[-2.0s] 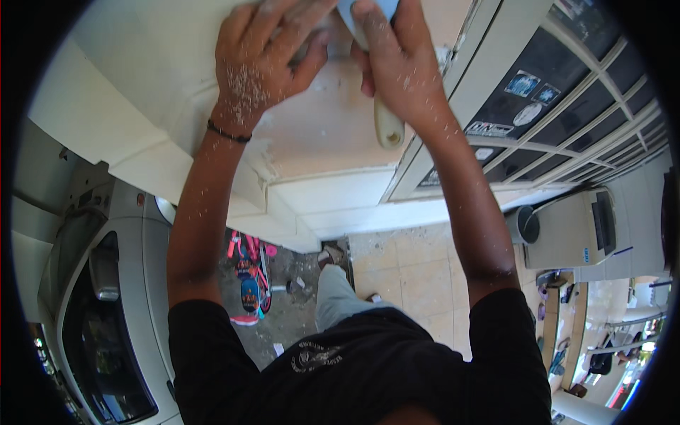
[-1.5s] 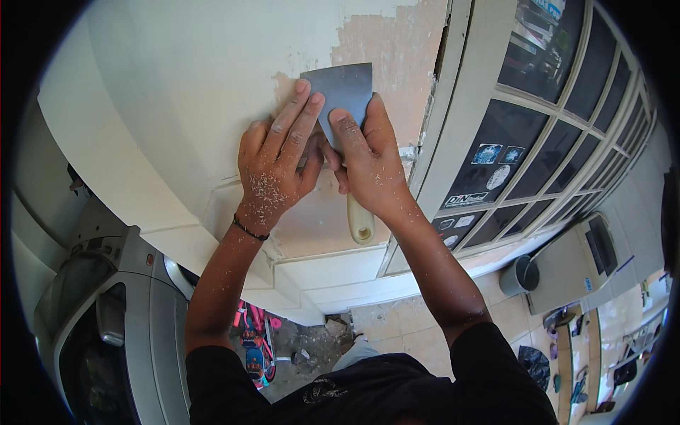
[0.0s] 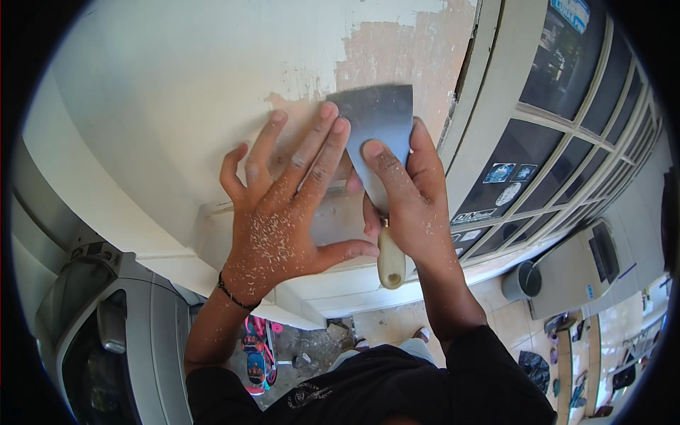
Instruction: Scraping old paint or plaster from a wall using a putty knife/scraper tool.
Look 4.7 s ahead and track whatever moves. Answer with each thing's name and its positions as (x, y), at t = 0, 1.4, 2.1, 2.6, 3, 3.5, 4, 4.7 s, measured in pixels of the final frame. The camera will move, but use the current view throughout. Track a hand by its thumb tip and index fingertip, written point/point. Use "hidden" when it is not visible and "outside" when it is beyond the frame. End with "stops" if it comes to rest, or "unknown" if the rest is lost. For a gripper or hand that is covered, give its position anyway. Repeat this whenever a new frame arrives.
metal putty knife with cream handle: (382, 165) (377, 143) (368, 177) (340, 149) (266, 187) (240, 166) (245, 168) (231, 145)
left hand: (372, 246)/(336, 124) (388, 274)/(344, 101) (376, 281)/(333, 120) (350, 233)/(281, 96) (251, 150)/(268, 149) (262, 123)/(249, 140) (255, 125)/(224, 138) (244, 116)/(221, 122)
right hand: (371, 137)/(369, 129) (363, 105)/(371, 118) (354, 125)/(365, 138) (323, 109)/(336, 118) (282, 215)/(282, 207) (409, 183)/(408, 186) (289, 211)/(279, 140) (274, 206)/(258, 119)

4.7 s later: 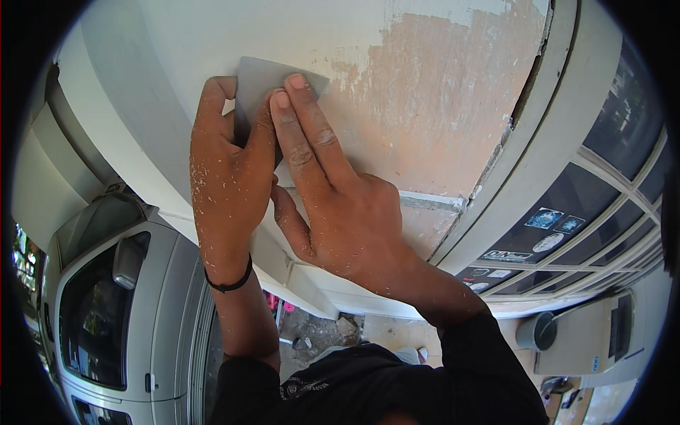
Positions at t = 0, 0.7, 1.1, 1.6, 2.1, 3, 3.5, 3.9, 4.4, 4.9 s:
metal putty knife with cream handle: (260, 130) (264, 148) (278, 159) (278, 142) (251, 111) (250, 122) (271, 131) (290, 126) (297, 128) (301, 158)
left hand: (277, 103)/(256, 104) (275, 122)/(260, 123) (287, 119)/(273, 115) (284, 112)/(272, 108) (267, 91)/(258, 94) (264, 97)/(257, 101) (287, 102)/(279, 109) (296, 103)/(287, 108) (313, 100)/(303, 102) (303, 115)/(296, 122)
right hand: (295, 199)/(289, 108) (286, 210)/(287, 113) (309, 198)/(301, 113) (306, 178)/(295, 103) (297, 161)/(281, 96) (291, 151)/(275, 88) (309, 156)/(295, 97) (332, 151)/(306, 92) (333, 159)/(320, 97) (322, 165)/(317, 104)

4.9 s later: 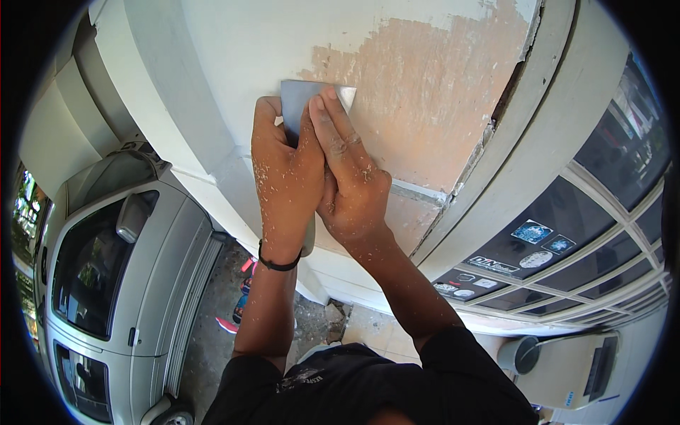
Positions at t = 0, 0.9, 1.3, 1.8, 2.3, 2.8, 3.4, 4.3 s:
metal putty knife with cream handle: (299, 136) (312, 131) (315, 114) (373, 147) (453, 126) (464, 124) (468, 124) (480, 90)
left hand: (307, 99)/(300, 105) (325, 101)/(310, 106) (324, 81)/(316, 83) (387, 109)/(366, 95) (441, 173)/(437, 91) (452, 155)/(453, 72) (452, 141)/(458, 52) (478, 103)/(465, 15)
right hand: (317, 144)/(316, 91) (352, 142)/(329, 88) (341, 117)/(332, 73) (382, 162)/(373, 139) (455, 125)/(444, 102) (474, 112)/(459, 104) (467, 105)/(456, 106) (484, 75)/(461, 70)

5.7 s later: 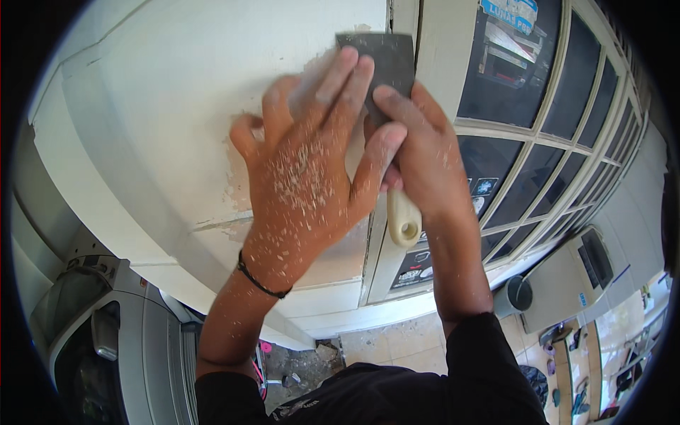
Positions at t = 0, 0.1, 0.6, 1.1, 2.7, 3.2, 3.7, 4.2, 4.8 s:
metal putty knife with cream handle: (387, 115) (390, 100) (393, 104) (403, 114) (410, 96) (407, 102) (416, 105) (413, 110) (410, 107)
left hand: (375, 134)/(363, 72) (380, 119)/(368, 57) (387, 126)/(369, 65) (407, 113)/(383, 52) (433, 132)/(388, 58) (444, 146)/(393, 66) (446, 137)/(399, 59) (447, 130)/(400, 52) (437, 136)/(387, 63)
right hand: (386, 93)/(372, 103) (391, 82)/(376, 97) (388, 89)/(378, 108) (399, 82)/(386, 98) (407, 71)/(406, 71) (408, 74)/(401, 71) (411, 70)/(404, 74) (411, 70)/(400, 67) (401, 60)/(390, 67)

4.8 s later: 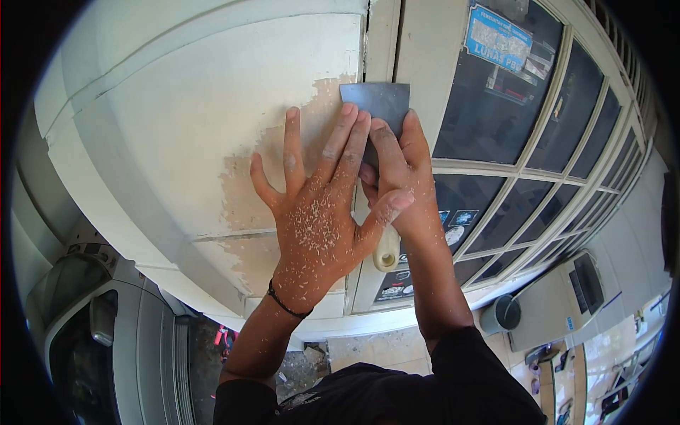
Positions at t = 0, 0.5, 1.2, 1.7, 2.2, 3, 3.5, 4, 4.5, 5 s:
metal putty knife with cream handle: (380, 154) (376, 159) (365, 104) (362, 126) (350, 157) (358, 126) (365, 139) (374, 123) (408, 33) (418, 21)
left hand: (400, 184)/(361, 112) (408, 181)/(358, 100) (402, 125)/(348, 42) (399, 143)/(345, 64) (382, 182)/(329, 116) (394, 154)/(336, 77) (404, 157)/(344, 80) (380, 162)/(346, 85) (320, 96)/(314, 58) (303, 78)/(299, 50)
right hand: (376, 107)/(369, 110) (360, 144)/(364, 110) (349, 87)/(348, 71) (345, 119)/(347, 76) (331, 141)/(340, 105) (342, 112)/(343, 68) (331, 122)/(343, 85) (365, 100)/(370, 108) (375, 30)/(408, 23) outside/(432, 29)

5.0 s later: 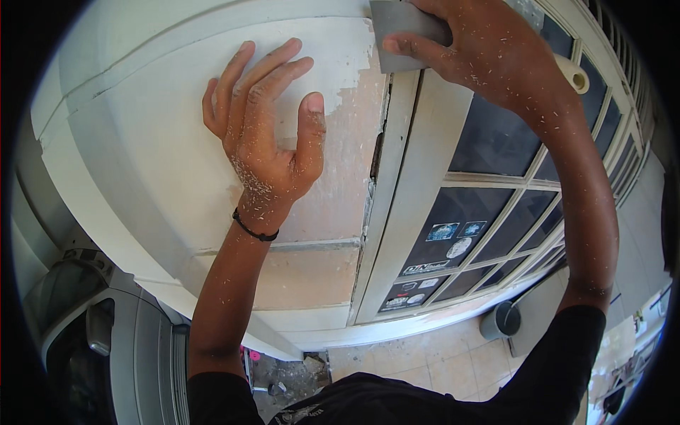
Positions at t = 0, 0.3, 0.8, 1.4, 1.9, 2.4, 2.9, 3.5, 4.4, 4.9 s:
metal putty knife with cream handle: (436, 40) (404, 40) (398, 38) (384, 4) (357, 9) (338, 43) (326, 53) (318, 34) (323, 43) (316, 48)
left hand: (313, 95)/(310, 65) (290, 99)/(283, 70) (354, 51)/(351, 5) (330, 44)/(306, 30) (346, 16)/outside (334, 33)/(300, 9) (318, 53)/(279, 20) (316, 40)/(281, 14) (313, 16)/(275, 12) (320, 50)/(282, 41)
right hand: (396, 15)/(447, 49) (364, 47)/(413, 35) (360, 54)/(398, 34) outside unknown

